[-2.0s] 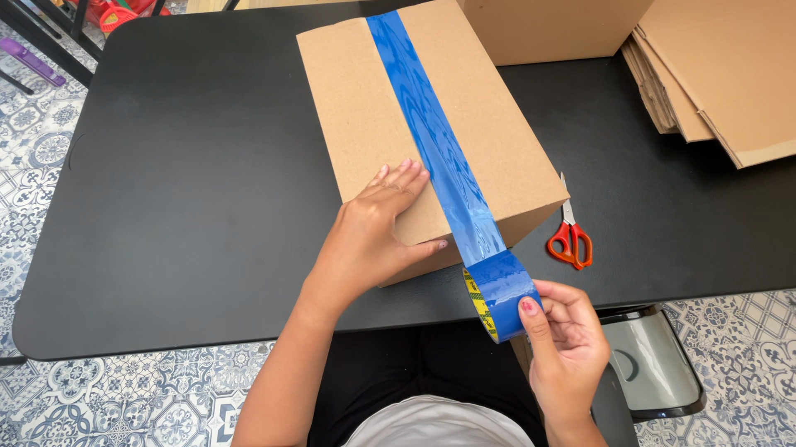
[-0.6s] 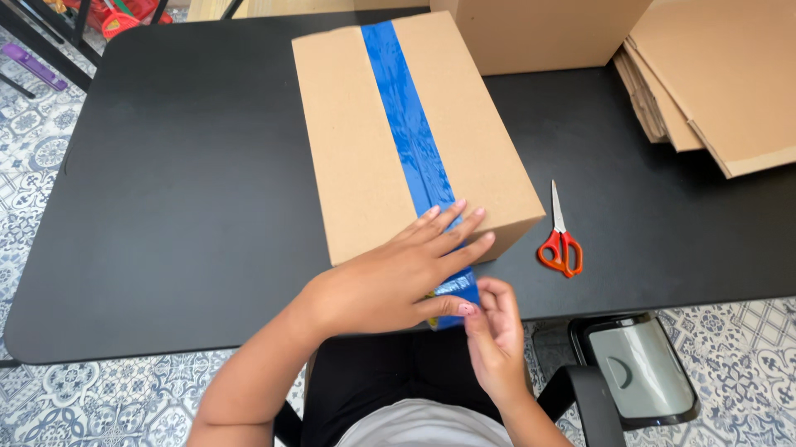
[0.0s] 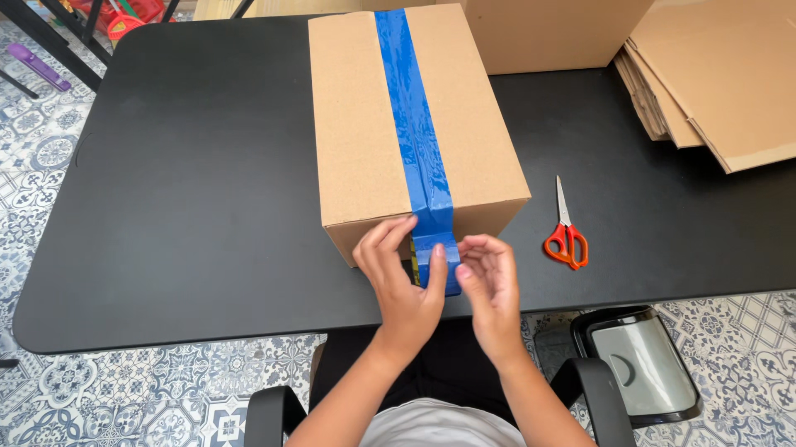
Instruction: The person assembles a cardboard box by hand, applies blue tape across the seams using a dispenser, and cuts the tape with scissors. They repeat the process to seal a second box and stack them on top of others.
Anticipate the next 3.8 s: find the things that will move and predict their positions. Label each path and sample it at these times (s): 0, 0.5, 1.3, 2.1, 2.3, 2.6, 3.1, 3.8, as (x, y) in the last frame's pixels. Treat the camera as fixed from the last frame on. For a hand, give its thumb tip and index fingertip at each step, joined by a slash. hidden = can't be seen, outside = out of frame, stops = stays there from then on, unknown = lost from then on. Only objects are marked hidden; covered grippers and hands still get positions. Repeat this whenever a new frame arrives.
roll of blue tape: (435, 264) (438, 272) (438, 276) (443, 288) (443, 287) (441, 286) (444, 291) (549, 286)
orange-handled scissors: (565, 225) (564, 220) (555, 241) (506, 243) (503, 238) (505, 239) (504, 239) (601, 264)
left hand: (442, 250)/(426, 221) (451, 267)/(434, 274) (443, 267)/(413, 245) (447, 278)/(420, 250) (447, 275)/(422, 249) (446, 278)/(421, 252) (449, 281)/(424, 256) (560, 295)/(544, 268)
right hand: (461, 265)/(474, 241) (561, 242)/(588, 237) (590, 276)/(560, 224) (536, 265)/(522, 256) (542, 251)/(515, 248) (544, 248)/(515, 250) (543, 247)/(528, 262) (618, 291)/(604, 284)

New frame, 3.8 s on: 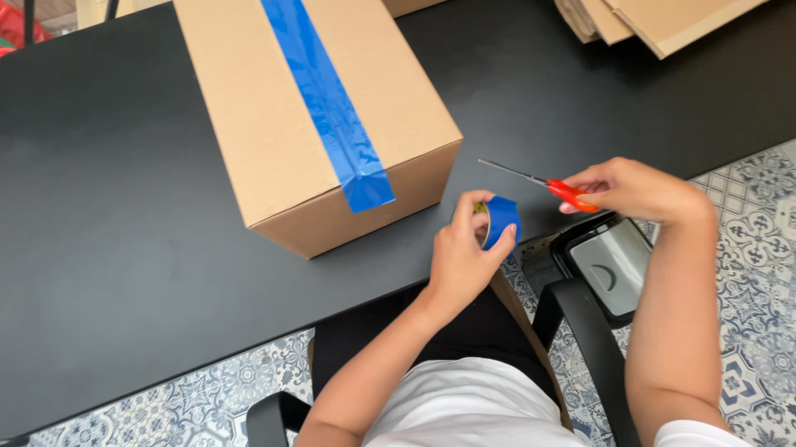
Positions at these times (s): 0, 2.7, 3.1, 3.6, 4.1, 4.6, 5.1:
brown cardboard box: (321, 109) (321, 109) (324, 119) (317, 107) (318, 111) (321, 113) (303, 113)
roll of blue tape: (496, 222) (487, 168) stops
orange-handled scissors: (549, 184) (527, 159) stops
left hand: (511, 227)/(491, 204) outside (329, 223)/(338, 194) (342, 208)/(351, 194) (351, 208)/(347, 208) (345, 198)/(340, 186) (343, 217)/(331, 201)
right hand: (571, 206)/(557, 203) (596, 316)/(591, 326) (410, 211)/(400, 191) (366, 189)/(363, 199) (358, 217)/(372, 204) (363, 193)/(379, 169) (454, 144)/(453, 125)

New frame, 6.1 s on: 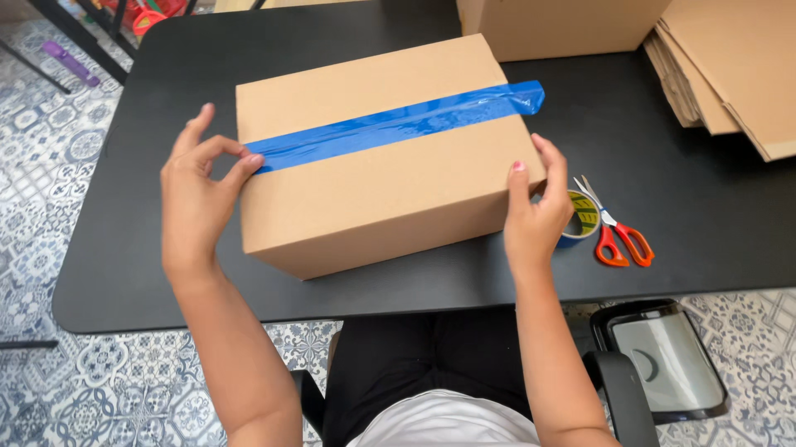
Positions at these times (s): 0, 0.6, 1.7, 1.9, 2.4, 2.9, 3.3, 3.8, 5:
brown cardboard box: (388, 155) (402, 136) (439, 116) (437, 110) (439, 115) (437, 116) (434, 115) (435, 117) (393, 130)
left hand: (268, 163)/(255, 168) (373, 133)/(361, 102) (454, 213)/(461, 209) (453, 209)/(453, 212) (457, 218)/(441, 213) (449, 202)/(443, 178) (445, 210)/(447, 178) (439, 206)/(447, 177) (413, 215)/(383, 191)
right hand: (519, 162)/(536, 136) (472, 241)/(491, 206) (473, 202)/(467, 206) (470, 202)/(465, 205) (464, 213)/(469, 208) (459, 202)/(473, 199) (468, 200)/(474, 203) (470, 199)/(473, 202) (520, 196)/(518, 177)

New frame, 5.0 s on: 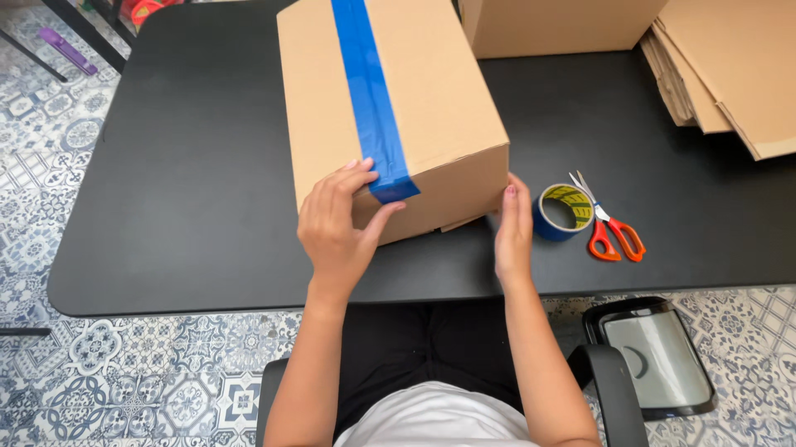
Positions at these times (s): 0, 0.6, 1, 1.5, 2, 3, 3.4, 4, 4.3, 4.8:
brown cardboard box: (392, 118) (367, 112) (361, 101) (373, 130) (391, 143) (412, 150) (411, 147) (423, 149) (431, 162) (440, 171)
roll of blue tape: (562, 212) (562, 212) (562, 212) (562, 212) (562, 212) (562, 212) (562, 212) (576, 211) (639, 133) (459, 115)
left hand: (410, 204)/(380, 178) (413, 249)/(376, 234) (480, 266)/(441, 217) (231, 156)/(183, 117) (292, 189)/(252, 151) (445, 127)/(424, 38) (433, 162)/(429, 123) (439, 166)/(436, 126) (458, 178)/(447, 135) (395, 176)/(403, 161)
right hand: (515, 189)/(514, 171) (494, 110)/(494, 90) (498, 57)/(493, 21) (503, 99)/(506, 59) (490, 194)/(499, 167) (500, 217)/(510, 202) (558, 205)/(565, 193) (589, 223)/(589, 237) (676, 147)/(684, 154) (506, 109)/(494, 107)

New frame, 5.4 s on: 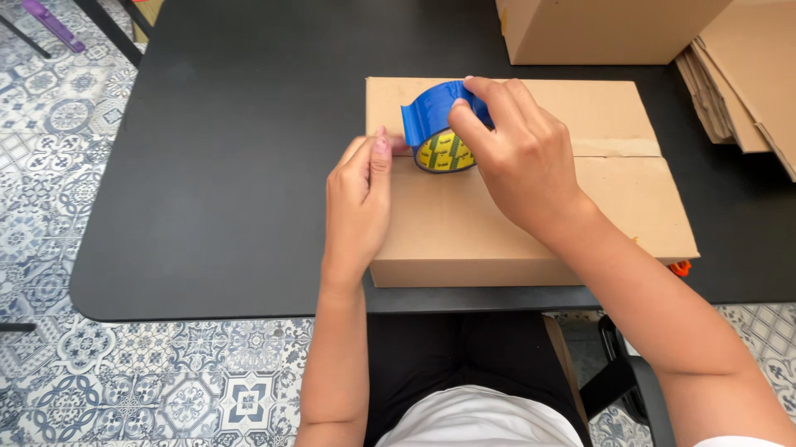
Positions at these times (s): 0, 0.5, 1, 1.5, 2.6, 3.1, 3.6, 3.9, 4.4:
brown cardboard box: (522, 184) (522, 184) (522, 184) (522, 184) (522, 184) (522, 184) (541, 176) (538, 180) (547, 177)
roll of blue tape: (448, 127) (428, 132) (423, 127) (441, 128) (445, 125) (445, 125) (461, 119) (584, 122) (676, 123)
left hand: (386, 147)/(409, 144) (381, 132)/(384, 151) (351, 143)/(353, 160) (347, 163)/(350, 176) (368, 174)/(348, 154) (439, 191)/(351, 117) (449, 191)/(383, 59) (447, 192)/(390, 66) (454, 188)/(408, 67)
right hand: (482, 108)/(470, 114) (454, 113)/(422, 113) (458, 138)/(431, 91) (478, 133)/(424, 90) (482, 134)/(434, 82) (486, 138)/(435, 75) (498, 135)/(465, 68) (614, 127)/(600, 78) (700, 132)/(705, 90)

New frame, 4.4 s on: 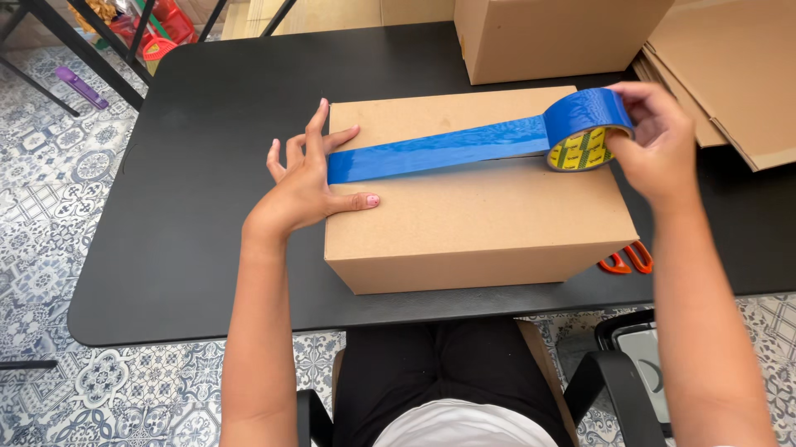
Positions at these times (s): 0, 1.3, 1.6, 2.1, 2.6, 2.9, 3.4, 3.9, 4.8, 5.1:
brown cardboard box: (473, 189) (420, 186) (390, 187) (427, 162) (444, 137) (455, 134) (448, 132) (464, 135) stops
roll of blue tape: (587, 129) (529, 152) (456, 191) (468, 187) (463, 152) (484, 186) (490, 264) (508, 271) (494, 260) (491, 259)
left hand: (380, 205)/(326, 103) (516, 227)/(460, 144) (440, 247)/(417, 157) (444, 274)/(408, 157) (466, 212)/(414, 128) (461, 233)/(420, 126) (453, 215)/(424, 127) (462, 222)/(430, 129) (472, 169)/(457, 113) (488, 110)/(475, 74)
right hand: (607, 136)/(602, 97) (536, 164)/(560, 135) (452, 220)/(494, 197) (445, 224)/(488, 202) (436, 188)/(478, 167) (457, 218)/(501, 191) (482, 247)/(490, 247) (503, 253)/(508, 255) (500, 256)/(495, 256) (498, 255)/(490, 255)

